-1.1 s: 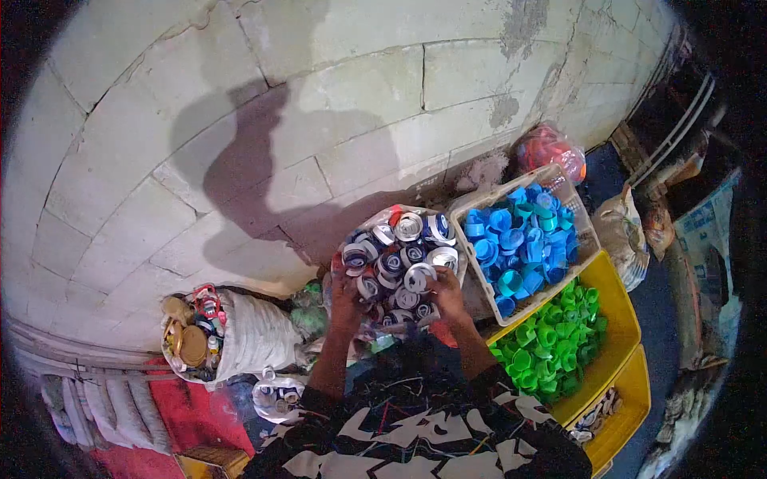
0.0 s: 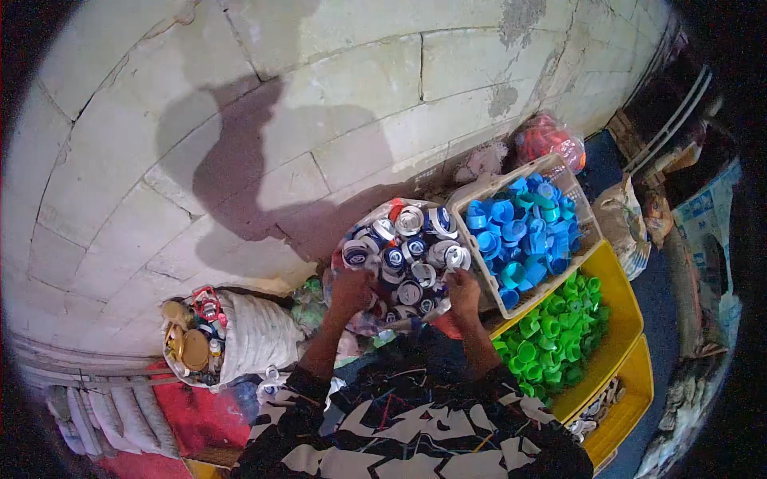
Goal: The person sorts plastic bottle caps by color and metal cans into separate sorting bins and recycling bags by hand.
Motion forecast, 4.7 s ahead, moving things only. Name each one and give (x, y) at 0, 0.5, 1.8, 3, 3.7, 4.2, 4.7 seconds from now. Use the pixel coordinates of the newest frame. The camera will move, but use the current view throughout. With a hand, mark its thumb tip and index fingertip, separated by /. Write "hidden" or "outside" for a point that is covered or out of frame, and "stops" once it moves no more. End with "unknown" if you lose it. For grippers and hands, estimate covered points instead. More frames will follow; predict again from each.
crushed blue and white can: (369, 274) (371, 265) (363, 255) (588, 438) hidden hidden hidden
crushed silver and white can: (424, 274) (424, 274) (422, 275) (572, 455) hidden hidden hidden
left hand: (375, 284)/(370, 277) (353, 289)/(363, 279) (351, 268)/(353, 260) (576, 445)/(579, 439) (570, 439)/(573, 431) (508, 388)/(493, 389) (364, 335)/(362, 335)
right hand: (449, 279)/(453, 270) (443, 290)/(448, 273) (422, 299)/(432, 277) (559, 464)/(564, 463) (554, 471)/(563, 471) (550, 405)/(557, 399) (405, 327)/(404, 318)

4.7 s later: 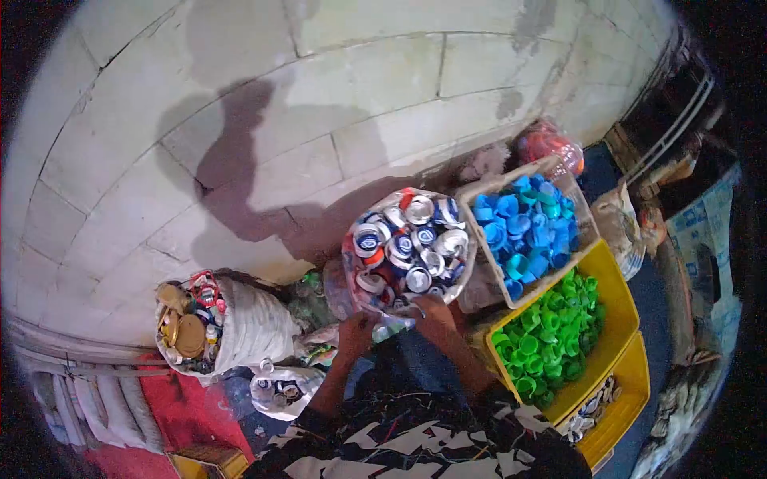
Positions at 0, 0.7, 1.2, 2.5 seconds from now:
red plastic cap: (373, 257) (387, 260) (398, 262) (397, 267)
left hand: (375, 318)/(371, 319) (349, 308)/(344, 313) (388, 280)/(378, 266) (408, 273)/(394, 248)
right hand: (416, 311)/(416, 301) (376, 266)/(377, 256) (410, 265)/(417, 262) (419, 266)/(424, 245)

